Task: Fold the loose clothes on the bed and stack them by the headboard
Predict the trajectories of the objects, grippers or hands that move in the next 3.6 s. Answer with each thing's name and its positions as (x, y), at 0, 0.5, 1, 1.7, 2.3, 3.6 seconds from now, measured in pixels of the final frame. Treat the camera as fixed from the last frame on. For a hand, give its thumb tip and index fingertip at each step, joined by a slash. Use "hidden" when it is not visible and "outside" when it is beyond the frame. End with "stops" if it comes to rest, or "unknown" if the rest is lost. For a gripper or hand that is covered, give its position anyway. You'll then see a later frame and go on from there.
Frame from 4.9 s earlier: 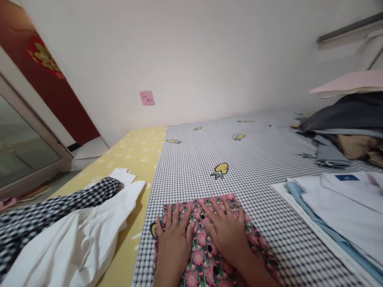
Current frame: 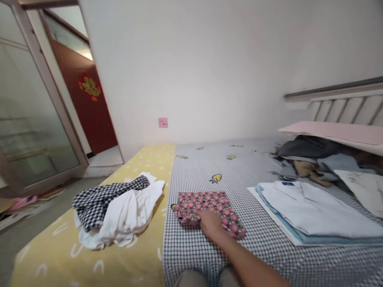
pink floral shirt with black collar: (208, 212) (225, 190) (240, 217) (240, 217) (240, 206) (314, 200)
right hand: (200, 216)/(194, 215) (233, 198)/(234, 195) (272, 232)/(272, 232) (276, 233)/(275, 236) (256, 203)/(254, 197) outside

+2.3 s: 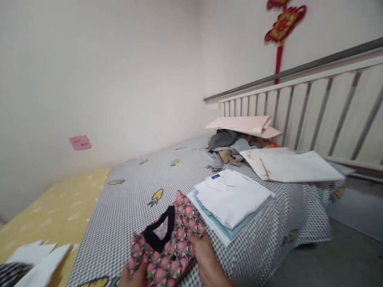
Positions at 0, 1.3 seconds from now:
pink floral shirt with black collar: (169, 244) (232, 193)
right hand: (187, 227)/(189, 215) (267, 182)/(273, 171)

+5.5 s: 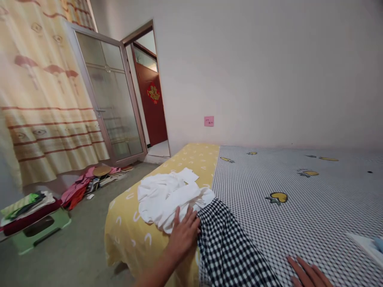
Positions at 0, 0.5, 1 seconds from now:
black and white checkered pants: (230, 247) (230, 247) (238, 264)
crumpled white garment: (171, 198) (164, 190) (164, 191)
left hand: (199, 233)/(203, 225) (174, 197)/(177, 191) (208, 231)/(204, 223)

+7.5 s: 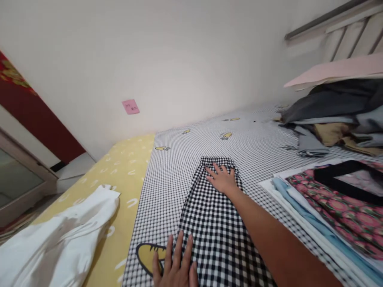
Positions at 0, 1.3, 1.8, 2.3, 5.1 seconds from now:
black and white checkered pants: (218, 231) outside outside outside outside

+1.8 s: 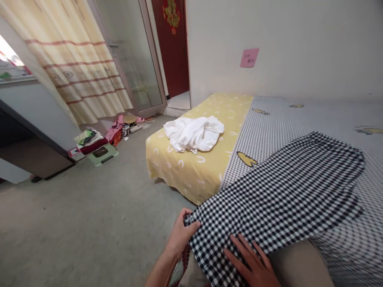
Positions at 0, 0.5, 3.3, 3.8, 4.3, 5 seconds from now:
black and white checkered pants: (275, 199) (275, 199) (307, 183) (303, 183) (299, 182) (281, 182)
left hand: (198, 224)/(192, 219) (194, 218)/(189, 213) (293, 144)/(281, 137) (256, 174)/(262, 171) (255, 181)/(259, 172) (255, 181)/(258, 172)
right hand: (234, 276)/(224, 251) (241, 271)/(225, 252) unknown

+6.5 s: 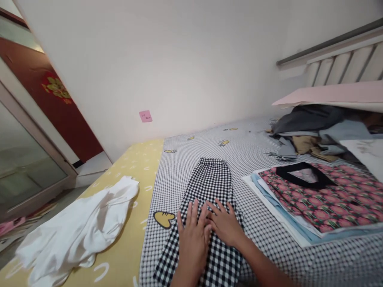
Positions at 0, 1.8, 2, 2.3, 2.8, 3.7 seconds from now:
black and white checkered pants: (206, 217) (175, 269) (162, 267) (176, 189) (208, 224) (198, 215)
right hand: (206, 220)/(200, 207) (224, 232)/(208, 237) (203, 199)/(195, 200) (227, 159)/(219, 158) (256, 214)/(256, 207) (211, 218)/(208, 201)

